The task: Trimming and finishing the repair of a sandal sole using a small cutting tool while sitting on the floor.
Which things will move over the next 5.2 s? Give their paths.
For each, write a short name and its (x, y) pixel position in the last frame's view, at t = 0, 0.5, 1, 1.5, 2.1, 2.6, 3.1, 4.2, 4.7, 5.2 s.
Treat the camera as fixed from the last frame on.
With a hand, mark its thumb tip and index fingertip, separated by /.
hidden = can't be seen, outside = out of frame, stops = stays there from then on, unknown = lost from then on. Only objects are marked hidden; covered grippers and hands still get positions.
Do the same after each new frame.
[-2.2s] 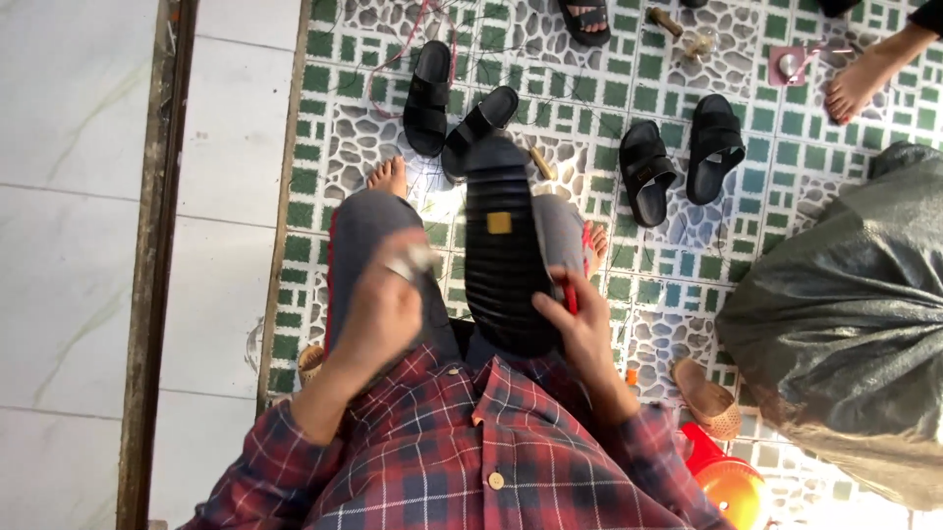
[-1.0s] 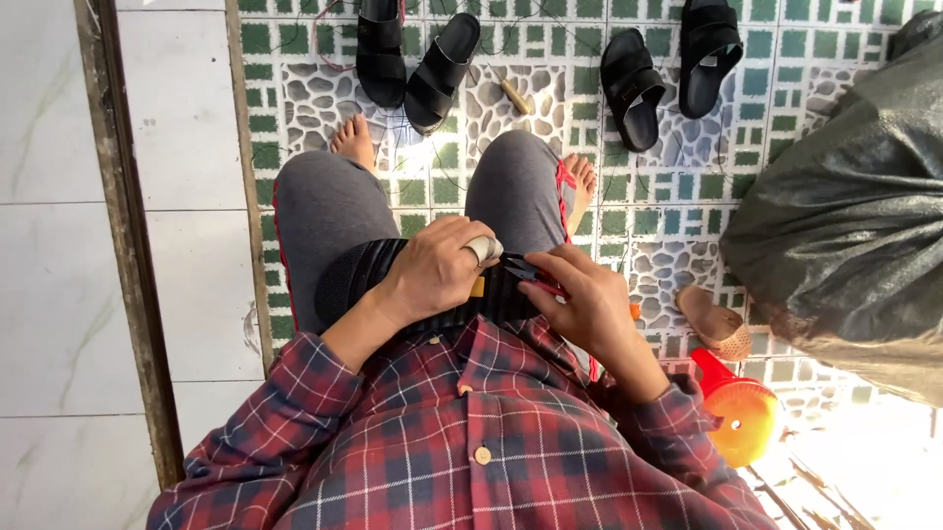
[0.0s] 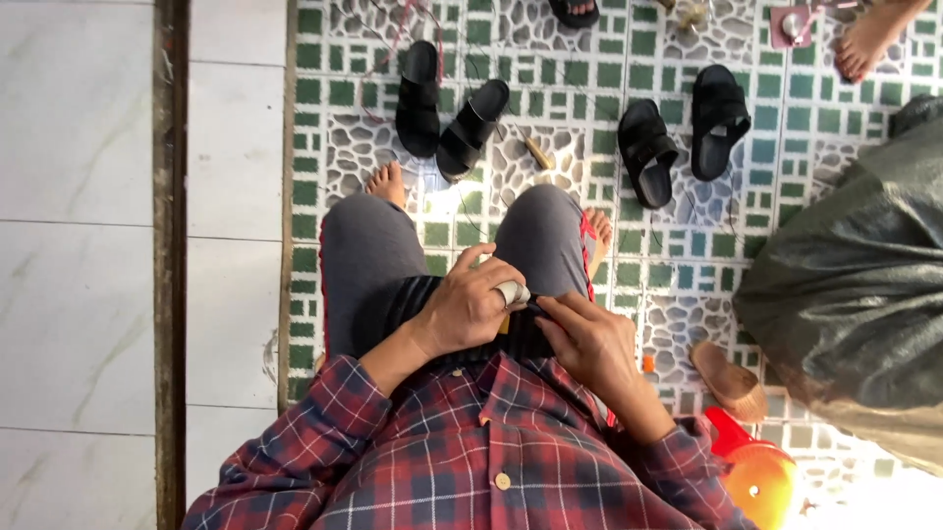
black slide sandal: (460, 321) (465, 320) (463, 317) (427, 226) (295, 86) (280, 64) stops
black slide sandal: (471, 128) (471, 128) (471, 128) (471, 128) (471, 128) (477, 117) (511, 95) (486, 314) (495, 310) (502, 312)
red-handled thread snips: (542, 308) (546, 311) (584, 306) (580, 281) (577, 251) (590, 245) (564, 249) (612, 249) (594, 290) (571, 280)
left hand: (523, 296)/(511, 298) (528, 291)/(520, 286) (434, 271)/(422, 237) (391, 238)/(355, 232) (314, 72)/(306, 59) (472, 153)/(482, 150) (490, 67)/(473, 70) (556, 280)/(549, 262) (543, 246)/(537, 247) (547, 242)/(539, 243)
right hand: (538, 321)/(536, 305) (540, 319)/(538, 304) (561, 307)/(573, 283) (591, 240)/(594, 220) (561, 260)/(574, 235) (575, 255)/(591, 223) (554, 260)/(562, 234) (588, 240)/(598, 228) (562, 287)/(580, 259) (552, 273)/(566, 256)

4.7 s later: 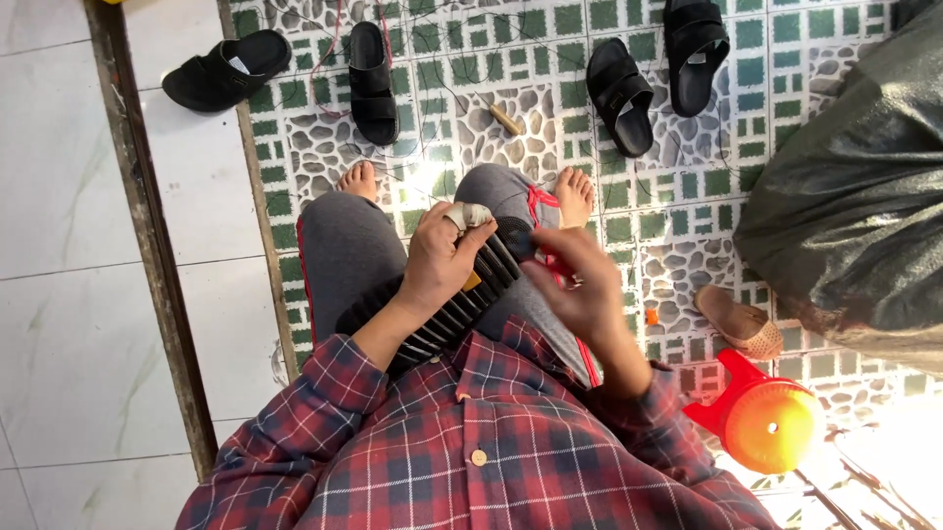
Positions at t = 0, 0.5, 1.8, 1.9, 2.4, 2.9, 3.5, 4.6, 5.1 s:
black slide sandal: (449, 299) (451, 302) (436, 294) (436, 291) (433, 285) (460, 277) (457, 271) (472, 266) (416, 201)
red-handled thread snips: (548, 262) (525, 255) (534, 233) (532, 232) (527, 298) (557, 251) (514, 221) (558, 212) (533, 160)
left hand: (492, 224)/(488, 226) (492, 221)/(485, 223) (359, 351)/(347, 320) (352, 333)/(341, 301) (456, 193)/(450, 207) (502, 235)/(473, 196) (461, 204)/(458, 206) (367, 186)/(371, 211) (378, 251)/(366, 202)
right hand: (516, 264)/(528, 234) (505, 251)/(516, 231) (504, 232)/(519, 205) (505, 234)/(516, 209) (520, 316)/(521, 281) (524, 252)/(539, 220) (494, 226)/(502, 201) (497, 228)/(522, 191) (504, 147)/(520, 122)

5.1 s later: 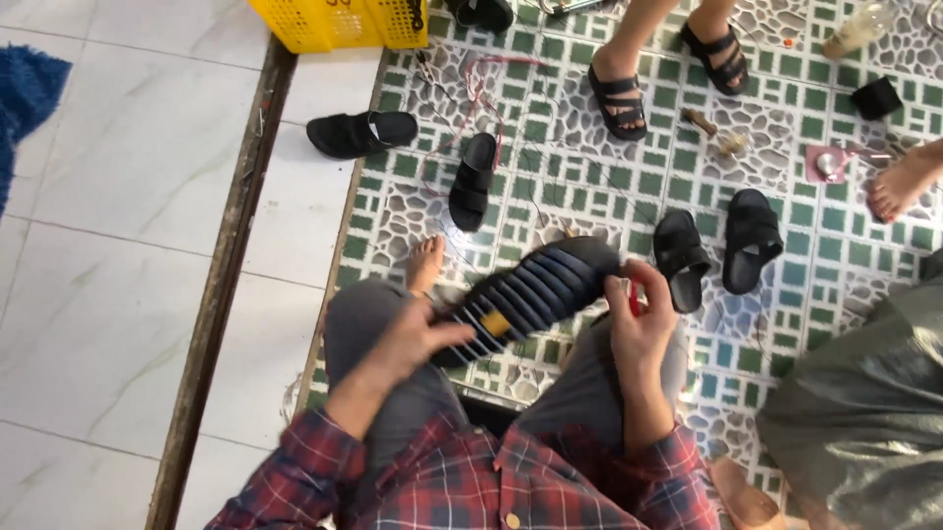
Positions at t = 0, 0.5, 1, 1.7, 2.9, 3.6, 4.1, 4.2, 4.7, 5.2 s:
black slide sandal: (523, 299) (372, 167) (357, 172) stops
black slide sandal: (471, 181) (471, 181) (478, 175) (438, 167) (541, 409) (541, 414) (540, 411) (538, 411) (536, 410) (610, 313)
red-handled thread snips: (635, 299) (622, 294) (638, 268) (642, 270) (651, 391) (612, 382) (601, 370) (598, 369) (631, 363) (710, 410)
left hand: (485, 333)/(485, 287) (353, 196)/(361, 198) (473, 195)/(485, 174) (450, 135)/(462, 139) (581, 387)/(562, 374) (581, 361)/(562, 361) (580, 360)/(560, 358) (577, 360)/(557, 358) (541, 315)/(546, 326) (517, 293)/(506, 230)
right hand: (613, 280)/(632, 265) (604, 287)/(605, 286) (617, 264)/(607, 276) (616, 272)/(618, 279) (616, 382)/(626, 366) (604, 386)/(612, 368) (594, 378)/(598, 363) (596, 377)/(598, 363) (601, 386)/(612, 378) (679, 400)/(679, 392)

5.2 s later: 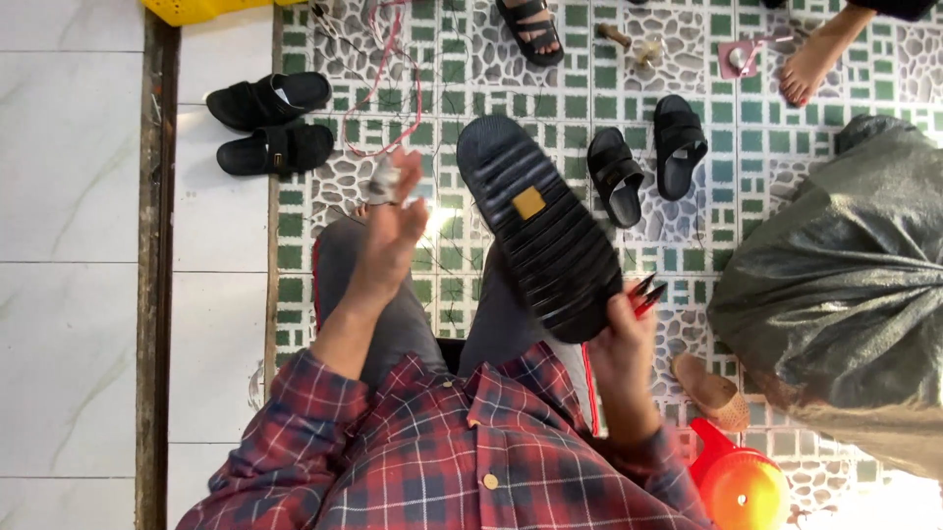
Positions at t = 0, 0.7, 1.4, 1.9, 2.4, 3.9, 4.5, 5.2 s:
black slide sandal: (539, 228) (478, 331) (482, 336) (476, 337) (476, 338) (488, 321) (427, 233) (374, 79)
red-handled thread snips: (642, 297) (592, 275) (595, 292) (546, 313) (533, 304) hidden (598, 258) (622, 223)
left hand: (425, 209)/(408, 153) (537, 306)/(536, 246) (523, 287)/(507, 282) (515, 294)/(506, 296) (515, 296)/(505, 300) (462, 395)/(454, 309) (365, 228)/(368, 240) (374, 119)/(384, 120)
right hand: (614, 295)/(614, 289) (560, 275)/(571, 262) (561, 290)/(573, 277) (539, 318)/(547, 292) (532, 313)/(536, 295) (578, 285)/(586, 275) (585, 255)/(595, 245) (606, 215)/(606, 218)

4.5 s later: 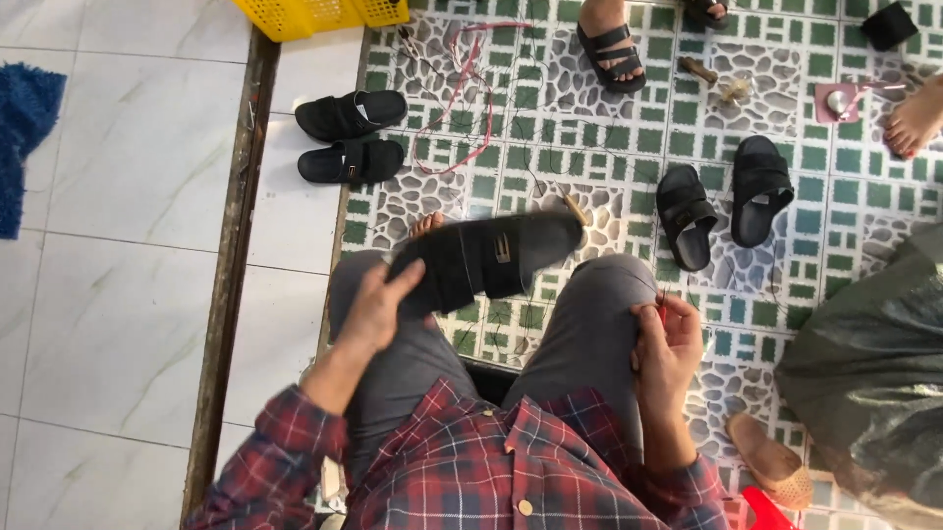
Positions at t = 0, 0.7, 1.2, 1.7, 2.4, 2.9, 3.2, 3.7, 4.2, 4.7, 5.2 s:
black slide sandal: (483, 258) (449, 107) stops
black slide sandal: (685, 216) (685, 216) (683, 207) (633, 130) (534, 363) (542, 356) (543, 358) (538, 361) stops
red-handled thread snips: (662, 312) (689, 270) (674, 223) (681, 185) (613, 397) (631, 369) (620, 357) (604, 348) (609, 347) (614, 346) (616, 328)
left hand: (430, 257)/(430, 268) (451, 155)/(459, 155) (451, 181)/(446, 188) (551, 313)/(544, 299) (584, 349)/(590, 310) (578, 328)/(559, 322) (583, 335)/(565, 335) (579, 338)/(567, 336) (582, 340)/(567, 340) (577, 340)/(568, 339) (585, 339)/(564, 343)
right hand: (649, 307)/(660, 298) (671, 260)/(671, 263) (659, 223)/(664, 217) (655, 178)/(669, 175) (590, 408)/(577, 388) (612, 375)/(617, 339) (608, 360)/(612, 339) (602, 355)/(603, 341) (602, 354)/(609, 355) (612, 350)/(610, 335) (604, 350)/(605, 345)

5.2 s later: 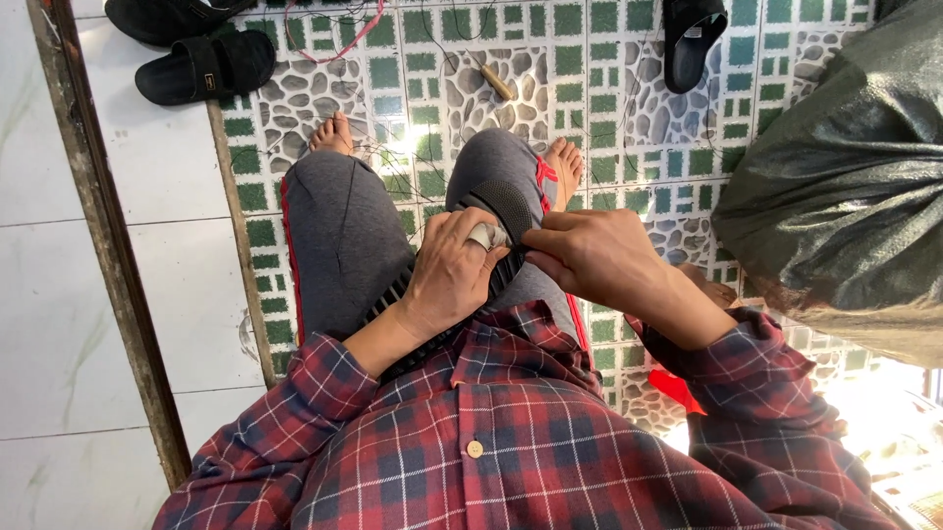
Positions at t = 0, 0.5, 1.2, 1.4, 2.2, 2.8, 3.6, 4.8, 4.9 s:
black slide sandal: (454, 280) (444, 273) (489, 294) (496, 292) (489, 289) (491, 283) (482, 232) outside outside
black slide sandal: (691, 37) (691, 37) (691, 37) (691, 37) (691, 37) (691, 37) (691, 37) (680, 14) (661, 17)
red-handled thread snips: (540, 227) (540, 207) (612, 307) (642, 275) (445, 273) (472, 264) hidden (680, 39) (685, 34)
left hand: (508, 247)/(487, 255) (387, 176)/(390, 173) (422, 299)/(400, 260) (424, 250)/(418, 234) (411, 258)/(392, 229) (367, 230)/(349, 205) (382, 199)/(370, 191) (422, 169)/(404, 165) (427, 162)/(416, 148)
right hand: (528, 255)/(530, 248) (517, 229)/(517, 184) (596, 317)/(610, 268) (623, 293)/(627, 245) (434, 286)/(432, 260) (445, 268)/(441, 243) (607, 167)/(606, 143) (666, 33)/(669, 28) (669, 27)/(669, 19)

